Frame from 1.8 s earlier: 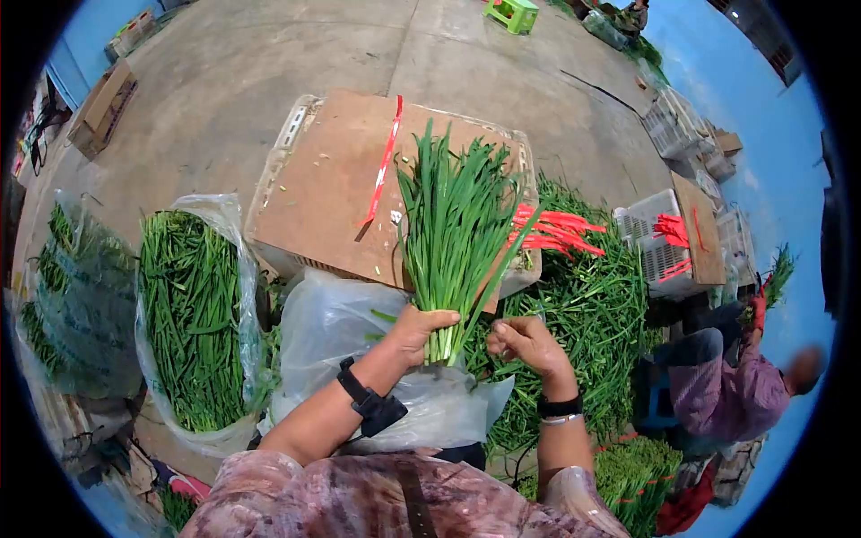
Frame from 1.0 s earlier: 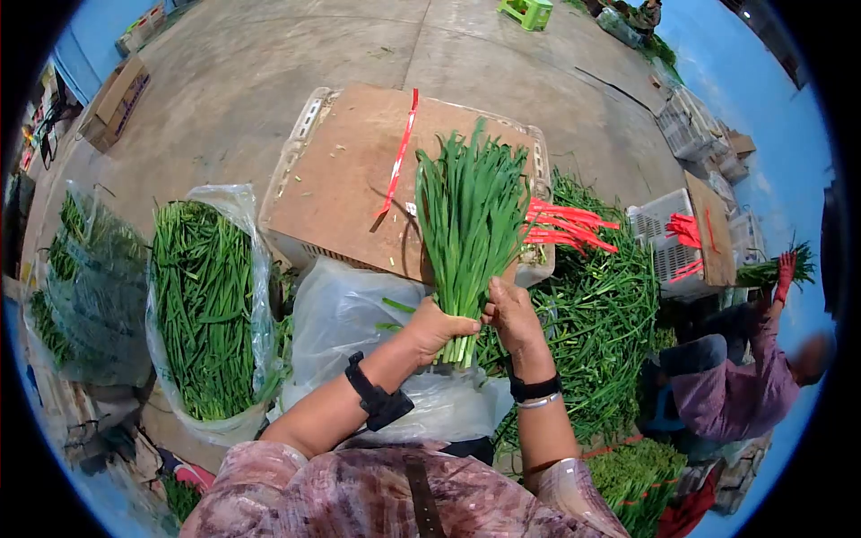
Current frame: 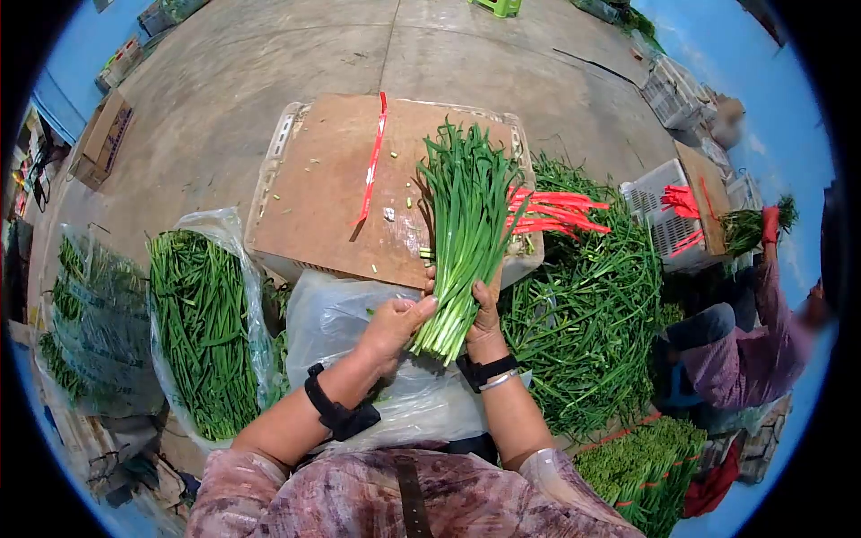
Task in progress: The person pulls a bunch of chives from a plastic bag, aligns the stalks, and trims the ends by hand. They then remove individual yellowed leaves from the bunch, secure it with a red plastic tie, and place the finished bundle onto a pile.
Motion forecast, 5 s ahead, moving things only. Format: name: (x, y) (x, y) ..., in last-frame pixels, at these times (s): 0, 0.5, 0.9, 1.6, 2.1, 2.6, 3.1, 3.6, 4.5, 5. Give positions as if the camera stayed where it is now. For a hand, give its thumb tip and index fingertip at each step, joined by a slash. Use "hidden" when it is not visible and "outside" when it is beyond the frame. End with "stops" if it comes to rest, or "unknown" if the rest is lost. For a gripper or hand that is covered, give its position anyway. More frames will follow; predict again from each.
bunch of green chives: (465, 235) (457, 223) (435, 231) (438, 238) (441, 235) (440, 234) (432, 233) (440, 236) (441, 233) (436, 230)
left hand: (428, 302)/(434, 311) (452, 331)/(457, 310) (454, 323)/(463, 312) (449, 321)/(467, 314) (449, 326)/(463, 316) (459, 334)/(464, 321) (463, 321)/(467, 303) (453, 332)/(463, 319) (444, 322)/(466, 314) (438, 329)/(457, 321)
right hand: (479, 282)/(435, 266) (470, 293)/(419, 263) (461, 274)/(421, 273) (469, 296)/(455, 295) (467, 299)/(457, 309) (497, 257)/(489, 253) (423, 279)/(427, 249) (515, 242)/(514, 235) (488, 292)/(497, 289) (421, 261)/(424, 250)

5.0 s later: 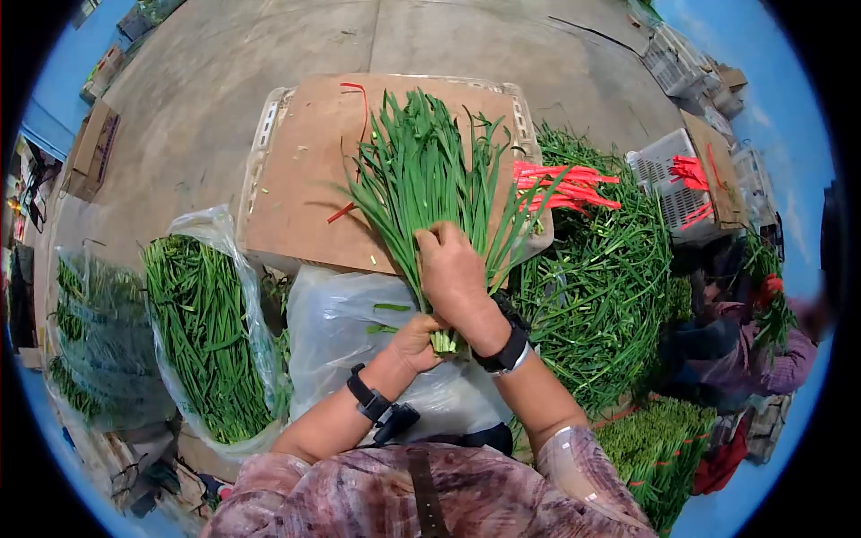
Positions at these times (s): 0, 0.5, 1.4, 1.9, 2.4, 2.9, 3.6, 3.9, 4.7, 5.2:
single long chive leaf: hidden hidden (579, 229) (618, 331) hidden hidden hidden hidden hidden hidden
left hand: (445, 322)/(464, 311) (455, 323)/(472, 305) (461, 312)/(472, 308) (463, 312)/(474, 310) (481, 323)/(477, 307) (479, 326)/(473, 303) (478, 323)/(475, 301) (479, 323)/(477, 300) (482, 323)/(475, 305) (483, 324)/(479, 296)
right hand: (423, 251)/(426, 239) (464, 188)/(471, 193) (550, 245)/(552, 256) (622, 322)/(615, 323) (523, 266)/(516, 251) (465, 248)/(466, 247) (445, 232)/(461, 233) (456, 241)/(468, 238) (605, 264)/(609, 254) (452, 277)/(446, 264)

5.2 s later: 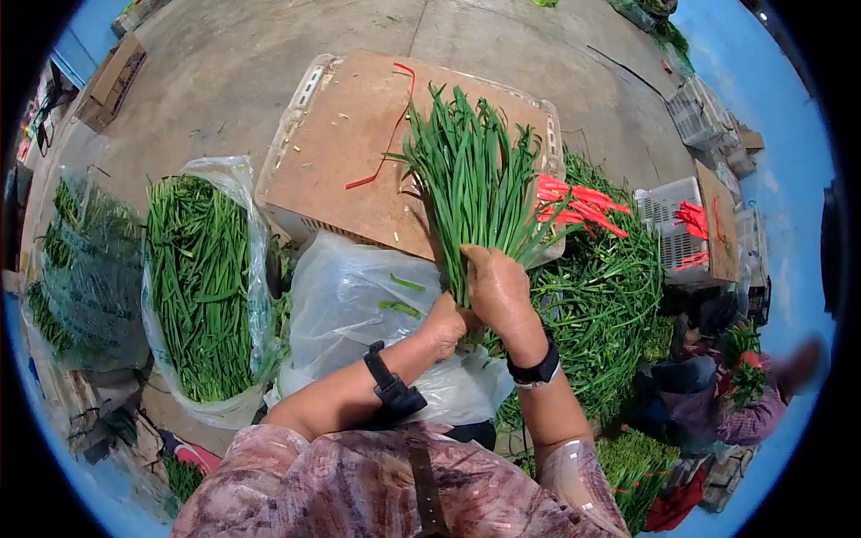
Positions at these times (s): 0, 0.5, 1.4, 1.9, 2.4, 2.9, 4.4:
bunch of green chives: (474, 215) (473, 211) (471, 210) (470, 210) (477, 217) (490, 212) (436, 336)
left hand: (495, 317)/(493, 290) (490, 319)/(489, 297) (492, 318)/(490, 289) (490, 315)/(488, 301) (489, 313)/(488, 300) (495, 324)/(487, 291) (297, 336)/(313, 312)
right hand: (475, 266)/(470, 253) (471, 240)/(486, 239) (468, 235)/(471, 237) (494, 231)/(502, 231) (626, 282)/(619, 285) (509, 310)/(497, 301) (588, 326)/(578, 307)

